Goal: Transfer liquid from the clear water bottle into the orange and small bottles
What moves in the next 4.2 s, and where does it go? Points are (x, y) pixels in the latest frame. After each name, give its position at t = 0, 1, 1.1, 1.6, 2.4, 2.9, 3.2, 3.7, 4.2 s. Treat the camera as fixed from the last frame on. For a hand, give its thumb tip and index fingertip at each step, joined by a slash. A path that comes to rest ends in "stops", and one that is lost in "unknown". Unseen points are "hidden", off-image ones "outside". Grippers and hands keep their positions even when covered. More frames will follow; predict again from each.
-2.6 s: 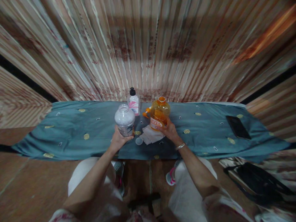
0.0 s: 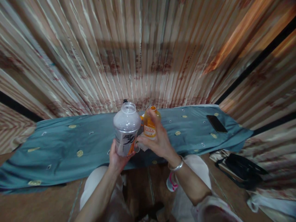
large clear water bottle: (126, 130) (129, 135) (128, 135) (126, 138) (126, 135) (124, 134) (124, 134) (121, 136) (120, 136)
left hand: (116, 140)/(127, 137) (114, 143)/(120, 141) (113, 144)/(119, 142) (110, 145)/(116, 143) (109, 141)/(113, 138) (107, 142)/(110, 138) (106, 141)/(109, 138) (102, 143)/(105, 140) (99, 144)/(104, 140)
right hand: (134, 137)/(148, 109) (150, 126)/(156, 114) (149, 128)/(156, 115) (148, 130)/(152, 118) (150, 130)/(154, 117) (151, 129)/(154, 116) (151, 129)/(154, 116) (150, 129)/(154, 117) (148, 130)/(152, 117)

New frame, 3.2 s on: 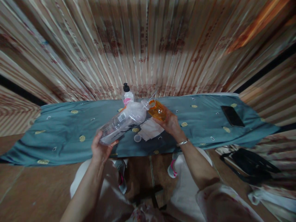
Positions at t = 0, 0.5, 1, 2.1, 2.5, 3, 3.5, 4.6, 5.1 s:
large clear water bottle: (123, 122) (120, 124) (119, 124) (115, 125) stops
left hand: (104, 129)/(107, 126) (99, 131)/(104, 128) (95, 132)/(103, 128) (95, 138)/(94, 125) (94, 137)/(93, 126) (94, 138)/(94, 128) (93, 138)/(94, 129) stops

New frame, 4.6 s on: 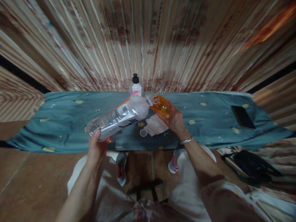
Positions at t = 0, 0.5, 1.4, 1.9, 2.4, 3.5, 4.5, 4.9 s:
left hand: (102, 128)/(102, 121) (101, 128)/(102, 122) (103, 128)/(104, 126) (103, 127)/(103, 121) (104, 127)/(103, 122) (106, 127)/(104, 120) (106, 128)/(107, 122) (108, 128)/(107, 118)

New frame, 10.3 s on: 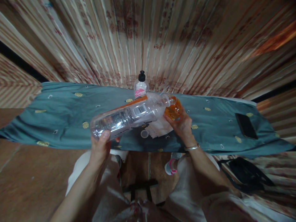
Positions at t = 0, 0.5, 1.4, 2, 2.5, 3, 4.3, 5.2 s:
large clear water bottle: (129, 115) (129, 115) (130, 115) (130, 115) (130, 115) (130, 115) (134, 114) (136, 114)
left hand: (112, 128)/(111, 119) (112, 128)/(111, 120) (112, 127)/(111, 120) (112, 128)/(111, 120) (112, 128)/(112, 121) (112, 128)/(112, 120) (117, 128)/(115, 118) (119, 126)/(118, 118)

